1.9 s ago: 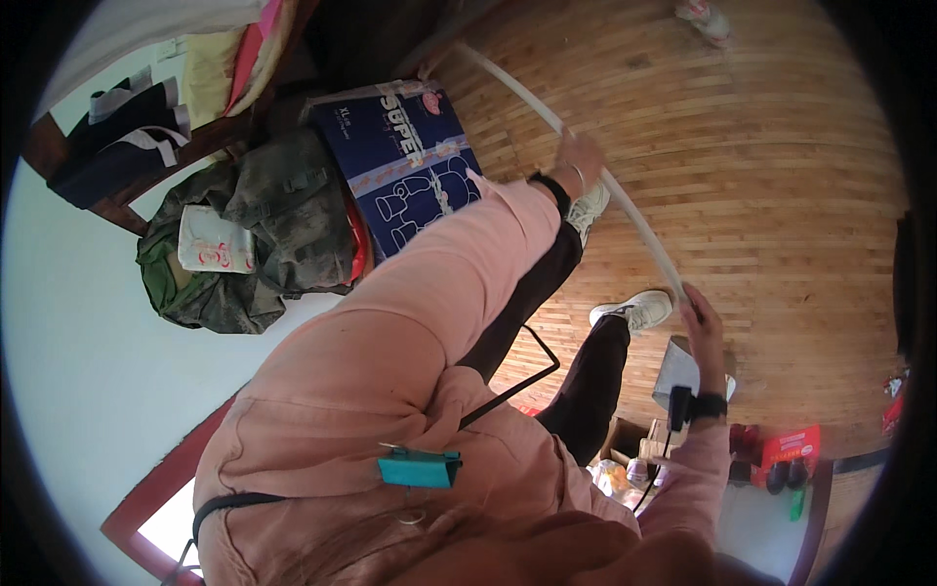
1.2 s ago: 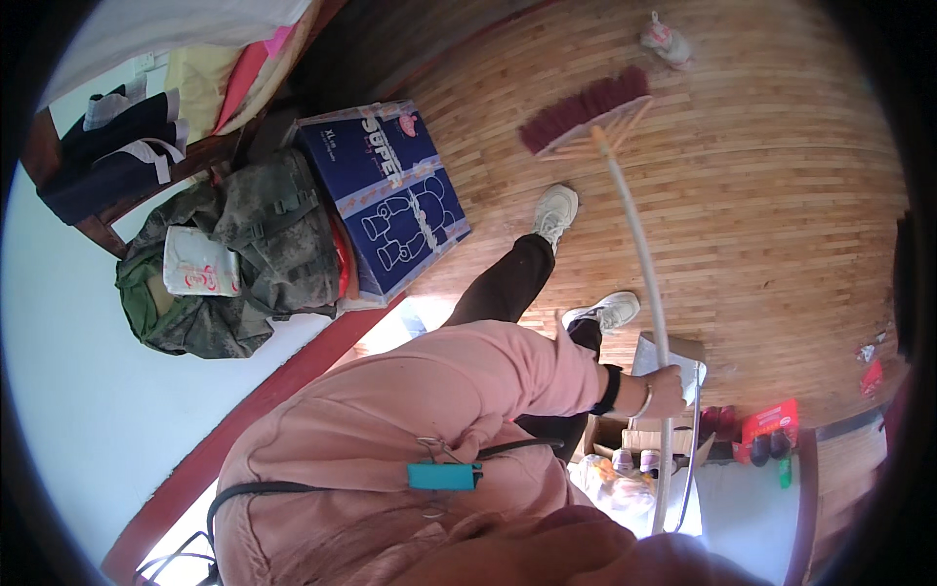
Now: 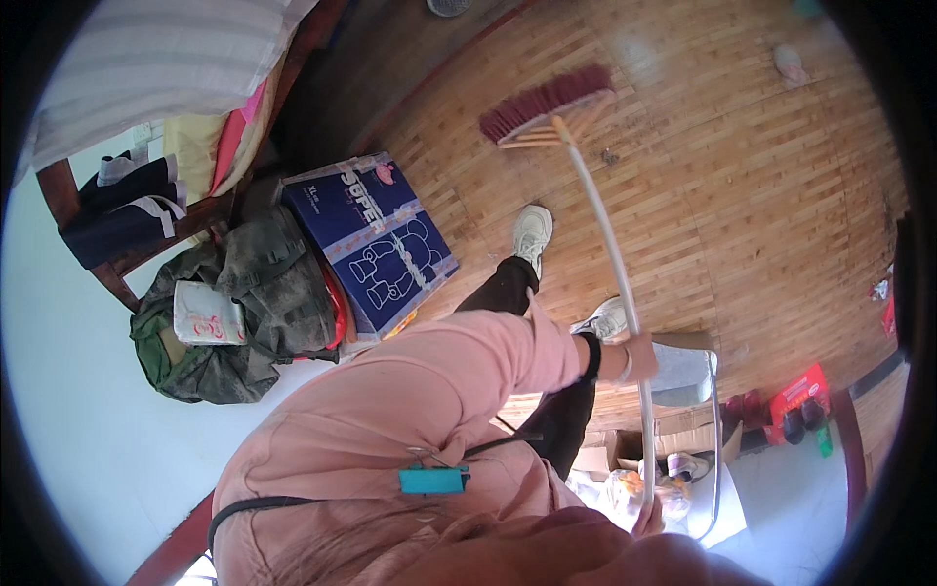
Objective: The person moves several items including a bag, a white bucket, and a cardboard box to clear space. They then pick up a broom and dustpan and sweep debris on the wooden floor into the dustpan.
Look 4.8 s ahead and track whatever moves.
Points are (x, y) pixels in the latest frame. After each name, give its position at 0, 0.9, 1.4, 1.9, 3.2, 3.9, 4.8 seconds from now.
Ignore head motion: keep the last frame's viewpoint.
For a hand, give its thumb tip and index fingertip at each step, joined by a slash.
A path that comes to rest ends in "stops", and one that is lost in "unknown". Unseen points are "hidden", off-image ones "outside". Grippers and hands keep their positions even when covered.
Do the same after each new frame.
broom with maroon bristles and pale handle: (602, 215) (560, 106) (644, 213) (602, 150) (496, 162) (655, 264) (371, 146)
crumpled whitish plastic wrapper: (789, 64) (840, 89) stops
left hand: (633, 368)/(631, 364) (587, 151)/(588, 150) (633, 369)/(628, 364) (622, 228)/(616, 227) (534, 201)/(533, 201) (614, 464)/(615, 460) (427, 171)/(429, 166)
right hand: (646, 504)/(653, 495) (654, 267)/(658, 257) (600, 507)/(604, 501) (645, 395)/(651, 383) (613, 316)/(622, 316) (581, 560)/(582, 563) (488, 294)/(493, 265)

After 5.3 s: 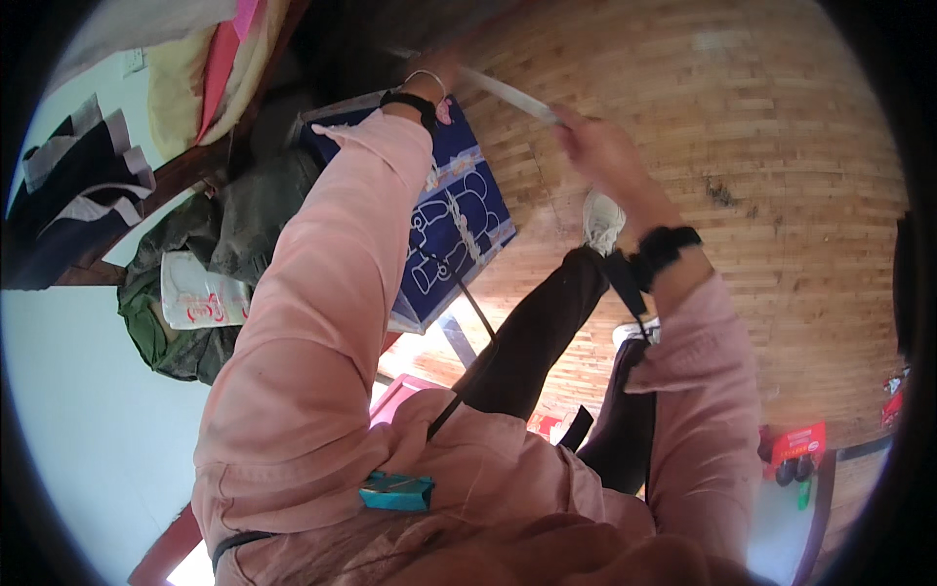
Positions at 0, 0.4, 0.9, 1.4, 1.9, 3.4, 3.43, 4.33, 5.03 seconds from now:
broom with maroon bristles and pale handle: (457, 70) (467, 48) (662, 49) (657, 15) (842, 176) (670, 170) (673, 160) (692, 280) (735, 395)
left hand: (458, 67)/(462, 52) (471, 50)/(474, 40) (733, 157)/(748, 156) (637, 19)/(642, 20) (799, 242)/(815, 244) (706, 246)/(705, 235) (705, 218)/(704, 205) (686, 453)/(684, 452) (689, 547)/(690, 543)
right hand: (564, 133)/(556, 111) (571, 98)/(557, 76) (855, 460)/(870, 412) (790, 187)/(782, 152) unknown

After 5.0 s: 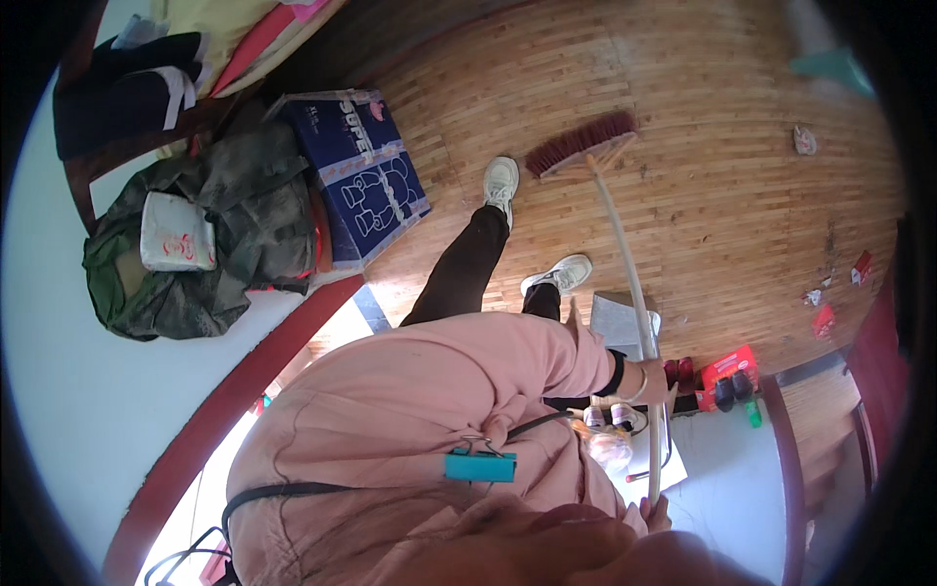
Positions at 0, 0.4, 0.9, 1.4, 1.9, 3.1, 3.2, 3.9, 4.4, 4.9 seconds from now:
broom with maroon bristles and pale handle: (619, 237) (504, 173) (638, 360) (489, 275) (510, 367) (609, 254) (642, 210) (799, 227) (779, 230) (793, 208)
left hand: (646, 395)/(645, 392) (552, 239)/(550, 235) (664, 436)/(664, 432) (531, 308)/(532, 307) (563, 398)/(565, 397) (613, 244)/(618, 238) (640, 205)/(643, 200) (772, 303)/(776, 305) (738, 318)/(740, 318) (751, 279)/(751, 279)
right hand: (645, 501)/(651, 500) (607, 347)/(614, 323) (662, 553)/(677, 534) (563, 433)/(571, 412) (578, 533)/(587, 521) (714, 403)/(713, 385) (747, 353)/(741, 335) (807, 472)/(818, 454) (766, 469)/(773, 450) (783, 439)/(789, 418)

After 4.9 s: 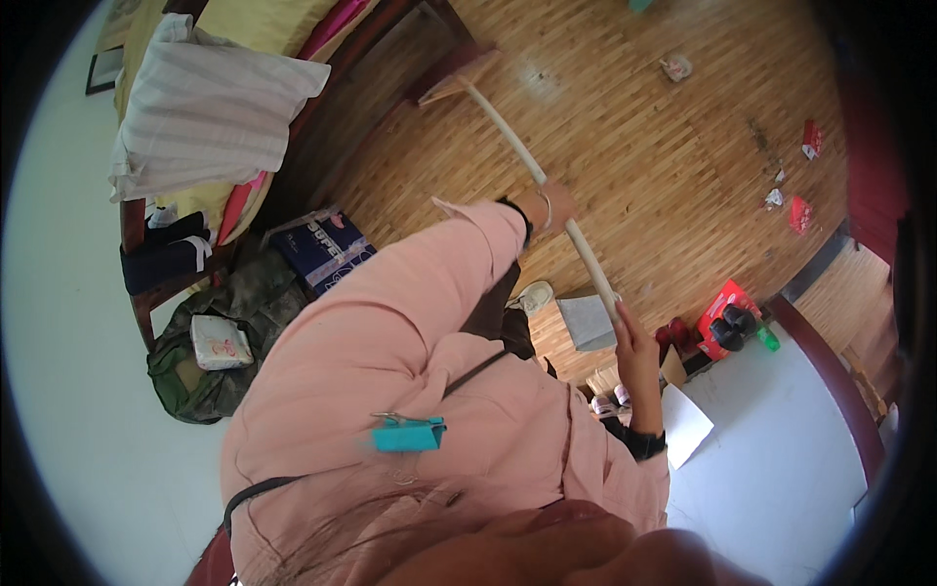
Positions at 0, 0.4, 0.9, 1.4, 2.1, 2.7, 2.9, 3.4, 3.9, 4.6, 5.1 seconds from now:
broom with maroon bristles and pale handle: (526, 155) (487, 160) (497, 219) (491, 162) (503, 138) (505, 146) (543, 156) (461, 201) (310, 203) (407, 130) (394, 125)
left hand: (556, 219)/(561, 219) (524, 229)/(528, 228) (547, 299)/(549, 298) (518, 184)/(521, 183) (531, 180)/(535, 179) (539, 184)/(540, 184) (576, 215)/(576, 214) (533, 279)/(531, 279) (328, 208)/(328, 200) (448, 164)/(448, 165) (417, 140)/(418, 138)
right hand: (621, 320)/(623, 301) (597, 332)/(598, 315) (596, 406)/(601, 383) (574, 241)/(572, 222) (596, 247)/(598, 232) (603, 262)/(602, 247) (620, 295)/(622, 277) (595, 386)/(591, 353) (362, 223)/(357, 219) (476, 225)/(486, 211) (469, 166)/(465, 160)

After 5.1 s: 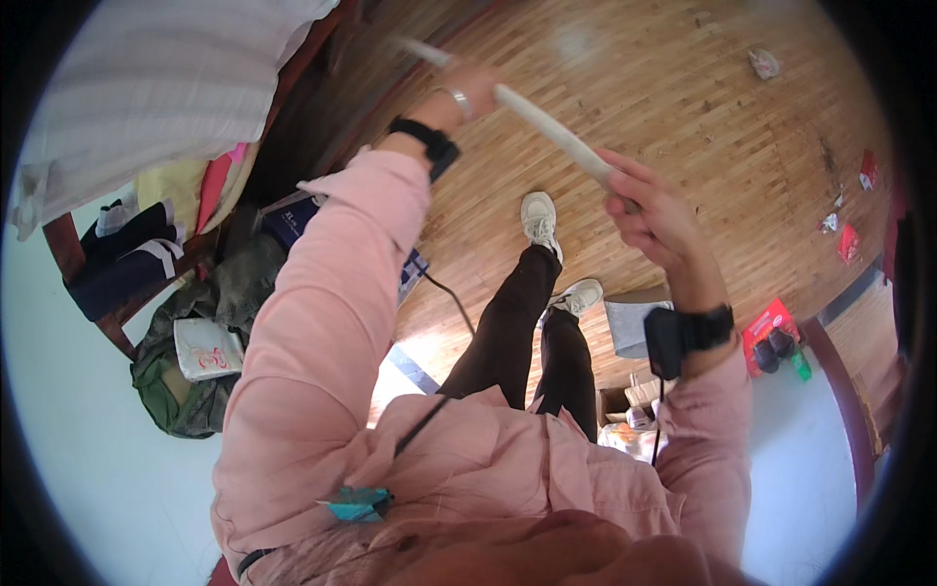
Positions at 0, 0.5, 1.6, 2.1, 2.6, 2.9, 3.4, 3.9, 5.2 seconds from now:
broom with maroon bristles and pale handle: (461, 70) (563, 63) (562, 57) (507, 1) (522, 59) (538, 209) (501, 219) (601, 119) (676, 374)
left hand: (490, 98)/(491, 96) (595, 145)/(601, 141) (573, 115)/(578, 113) (522, 44)/(526, 39) (548, 141)/(553, 135) (616, 352)/(617, 346) (542, 257)/(545, 251) (602, 150)/(603, 150) (520, 395)/(525, 376)
right hand: (615, 174)/(598, 156) (692, 350)/(688, 299) (671, 282)/(654, 239) (639, 116)/(622, 102) (684, 382)/(669, 309) (671, 519)/(680, 478) (631, 345)/(622, 327) (665, 249)/(656, 235) (730, 460)/(734, 444)

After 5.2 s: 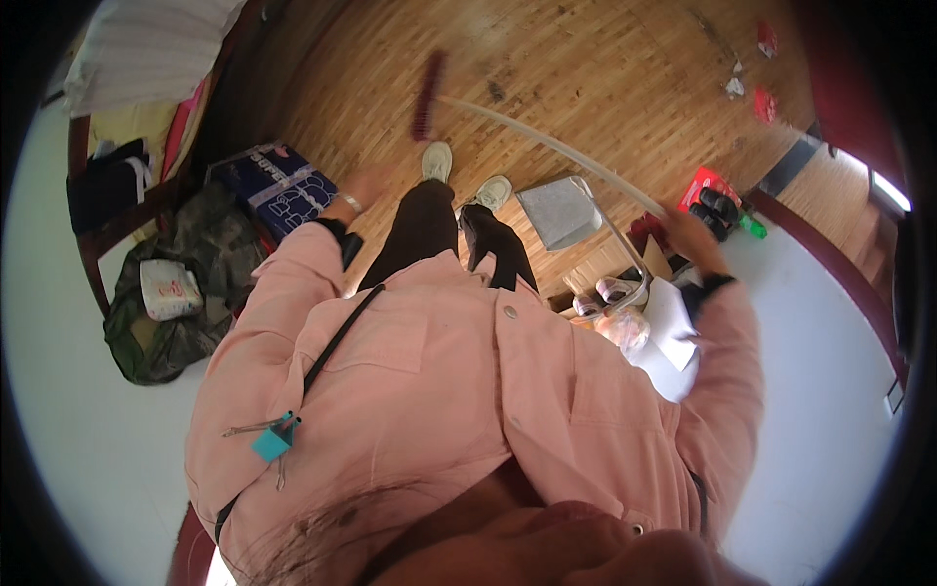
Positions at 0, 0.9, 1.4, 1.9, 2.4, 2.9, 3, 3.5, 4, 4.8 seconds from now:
broom with maroon bristles and pale handle: (534, 133) (394, 244) (549, 281) (351, 383) (393, 350) (367, 348) (403, 320) (564, 352) (400, 286) (661, 235)
left hand: (389, 187)/(389, 168) (319, 341)/(317, 332) (325, 405)/(325, 400) (361, 438)/(361, 433) (374, 436)/(375, 432) (370, 434)/(370, 429) (369, 429)/(369, 425) (355, 405)/(356, 403) (344, 402)/(343, 396) (339, 349)/(341, 348)
right hand: (663, 218)/(662, 207) (505, 256)/(510, 242) (670, 416)/(687, 399) (395, 375)/(395, 362) (490, 405)/(490, 384) (425, 351)/(431, 342) (494, 353)/(496, 339) (643, 452)/(656, 442) (504, 302)/(509, 292) (735, 362)/(743, 345)

